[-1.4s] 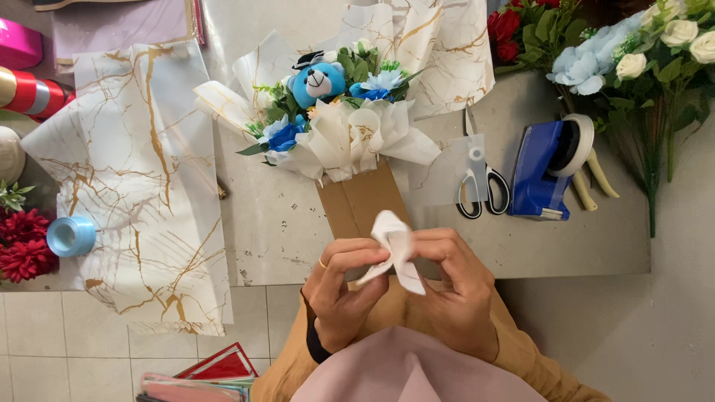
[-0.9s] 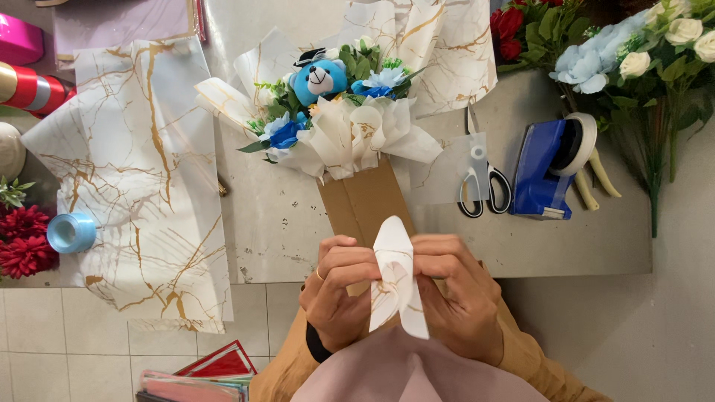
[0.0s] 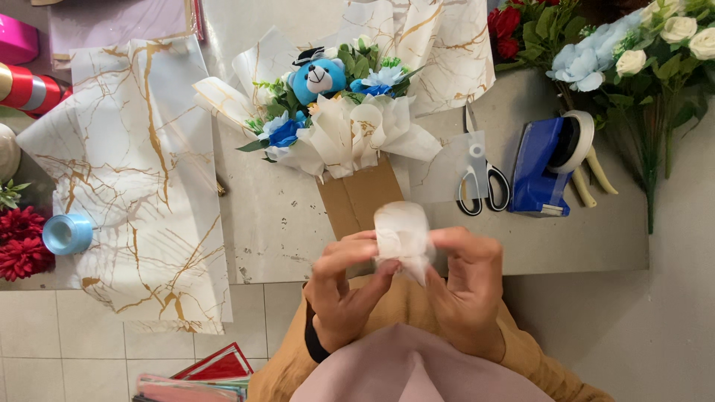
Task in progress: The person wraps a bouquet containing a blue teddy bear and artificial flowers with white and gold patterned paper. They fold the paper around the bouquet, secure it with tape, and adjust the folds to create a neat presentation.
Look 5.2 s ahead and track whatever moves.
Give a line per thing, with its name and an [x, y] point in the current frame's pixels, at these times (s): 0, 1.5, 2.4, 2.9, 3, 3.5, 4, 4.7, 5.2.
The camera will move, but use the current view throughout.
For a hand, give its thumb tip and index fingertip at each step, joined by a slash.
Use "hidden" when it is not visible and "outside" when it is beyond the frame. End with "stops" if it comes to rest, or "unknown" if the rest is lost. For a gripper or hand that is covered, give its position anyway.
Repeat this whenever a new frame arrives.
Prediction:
small folded white and gold marbled paper: [402, 239] [393, 214] [391, 217] [425, 187] [424, 187] [419, 192] [420, 194] [430, 188] [435, 182]
left hand: [394, 267]/[366, 255] [387, 230]/[356, 197] [393, 231]/[351, 183] [410, 234]/[395, 199] [405, 226]/[397, 213] [399, 226]/[394, 218] [421, 236]/[412, 227] [428, 223]/[420, 221] [431, 219]/[425, 217]
right hand: [421, 264]/[415, 246] [410, 234]/[429, 221] [392, 246]/[399, 227] [411, 217]/[413, 218] [409, 220]/[410, 222] [413, 222]/[413, 222] [413, 223]/[421, 230] [557, 204]/[563, 201] [566, 207]/[565, 214]

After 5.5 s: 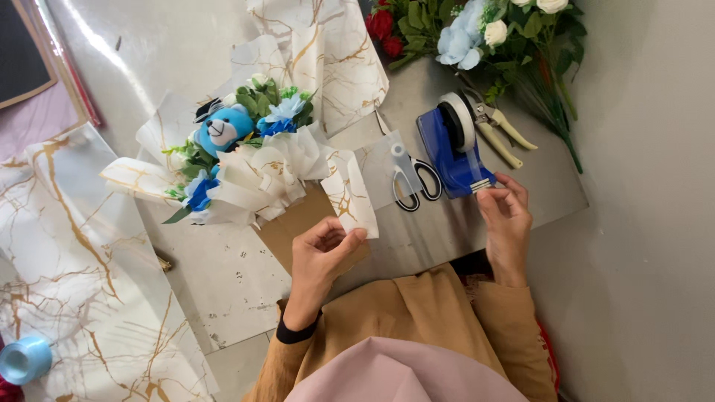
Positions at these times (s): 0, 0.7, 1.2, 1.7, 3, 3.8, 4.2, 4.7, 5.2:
small folded white and gold marbled paper: [350, 194] [356, 190] [325, 176] [335, 173] [308, 227] [232, 213] [234, 207] [223, 209] [216, 210]
left hand: [362, 235]/[357, 236] [369, 230]/[365, 227] [351, 211]/[350, 216] [382, 190]/[382, 183] [335, 258]/[327, 262] [246, 239]/[244, 236] [242, 233]/[230, 239] [229, 246]/[233, 232] [231, 242]/[233, 228]
right hand: [482, 190]/[485, 198] [483, 200]/[488, 203] [481, 218]/[475, 215] [389, 212]/[389, 206] [337, 256]/[338, 218] [250, 228]/[254, 219] [252, 223]/[251, 214] [248, 221]/[243, 220] [246, 219]/[238, 219]

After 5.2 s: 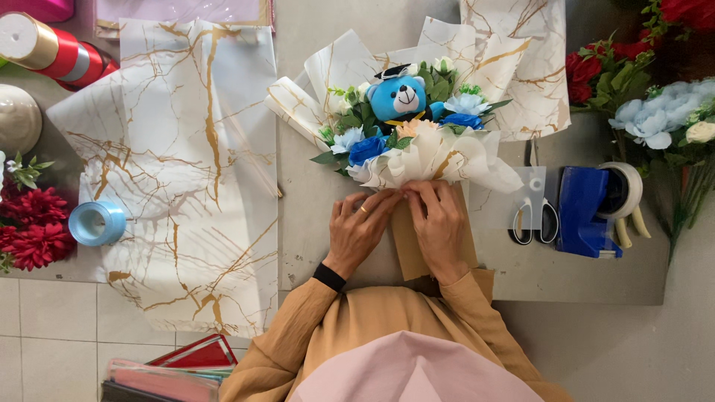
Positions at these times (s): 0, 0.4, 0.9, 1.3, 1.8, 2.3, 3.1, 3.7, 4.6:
left hand: [386, 205]/[398, 195] [392, 198]/[394, 195] [402, 198]/[401, 195] [404, 198]/[407, 192] [404, 195]/[412, 187] [402, 192]/[411, 189] [397, 193]/[409, 189] [392, 192]/[396, 191] [391, 196]/[392, 188]
right hand: [411, 191]/[407, 189] [401, 190]/[392, 184] [419, 208]/[410, 202] [665, 263]/[661, 253] [626, 242]/[611, 241] [629, 258]/[624, 272] [454, 241]/[458, 185] [421, 204]/[405, 180] [420, 193]/[408, 168]

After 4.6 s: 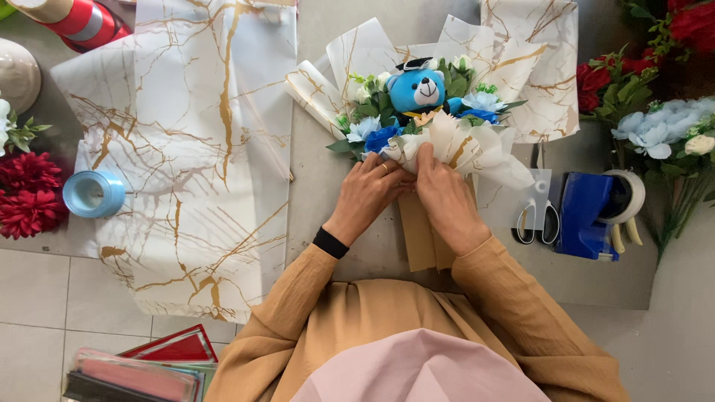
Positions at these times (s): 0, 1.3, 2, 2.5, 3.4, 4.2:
left hand: [403, 186]/[405, 178] [406, 186]/[410, 182] [411, 186]/[430, 179] [400, 184]/[426, 173] [399, 181]/[416, 177] [396, 175]/[406, 168]
right hand: [433, 184]/[424, 159] [445, 216]/[428, 189] [620, 255]/[618, 249] [620, 253]/[618, 259] [478, 223]/[469, 212] [415, 192]/[407, 177]

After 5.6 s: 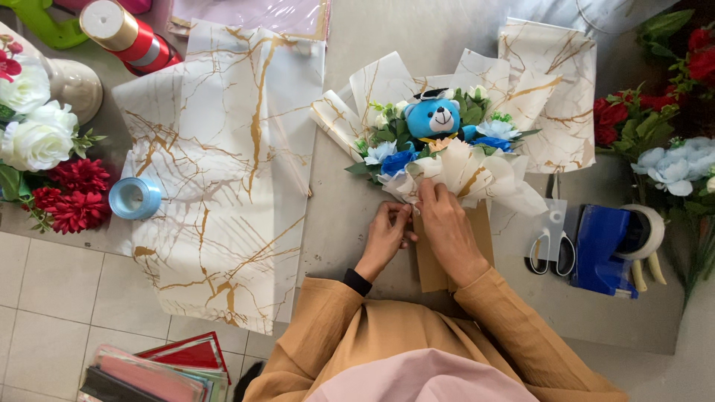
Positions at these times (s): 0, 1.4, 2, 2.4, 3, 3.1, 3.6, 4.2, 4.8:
small folded white and gold marbled paper: [403, 184] [422, 184] [426, 182] [433, 176] [421, 181] stops
left hand: [408, 205]/[407, 210] [426, 224]/[425, 206] [440, 209]/[428, 205] [443, 183]/[409, 175] [438, 209]/[404, 197] [435, 208]/[406, 200] [425, 215]/[414, 213] [432, 212]/[408, 200] [437, 215]/[415, 209]
right hand: [416, 206]/[423, 199] [449, 224]/[437, 211] [559, 257]/[546, 247] [538, 264]/[527, 255] [535, 261]/[531, 242] [539, 252]/[535, 231] [525, 277]/[512, 267] [467, 243]/[460, 234] [469, 243]/[460, 234]

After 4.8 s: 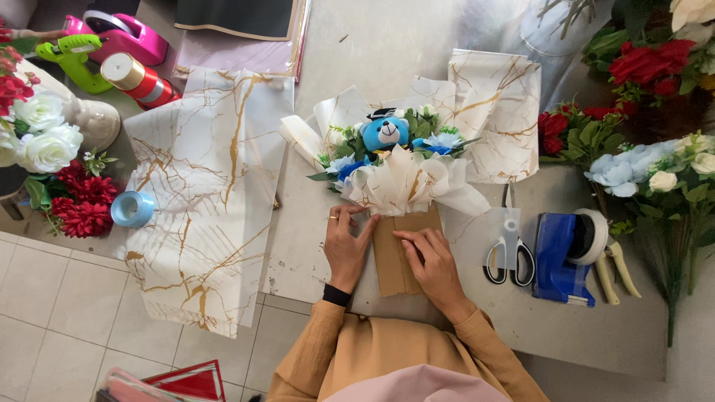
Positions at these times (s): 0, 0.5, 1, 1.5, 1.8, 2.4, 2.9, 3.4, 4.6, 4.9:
small folded white and gold marbled paper: [362, 188] [367, 185] [370, 226] [365, 224] [364, 225] [360, 227] [348, 228] [336, 232] [319, 215] [351, 199]
left hand: [378, 217]/[361, 212] [377, 209]/[360, 201] [375, 216]/[378, 207] [377, 213]/[378, 208] [377, 214]/[379, 210] [374, 213]/[379, 208] [368, 214]/[372, 214] [364, 219]/[367, 222] [352, 216]/[354, 218] [372, 221]/[358, 227]
right hand: [403, 240]/[394, 231] [405, 241]/[397, 232] [404, 244]/[396, 237] [404, 233]/[399, 219] [411, 226]/[392, 203] [410, 228]/[392, 204] [409, 230]/[392, 206] [409, 228]/[392, 206] [408, 229]/[390, 207] [400, 224]/[396, 211]

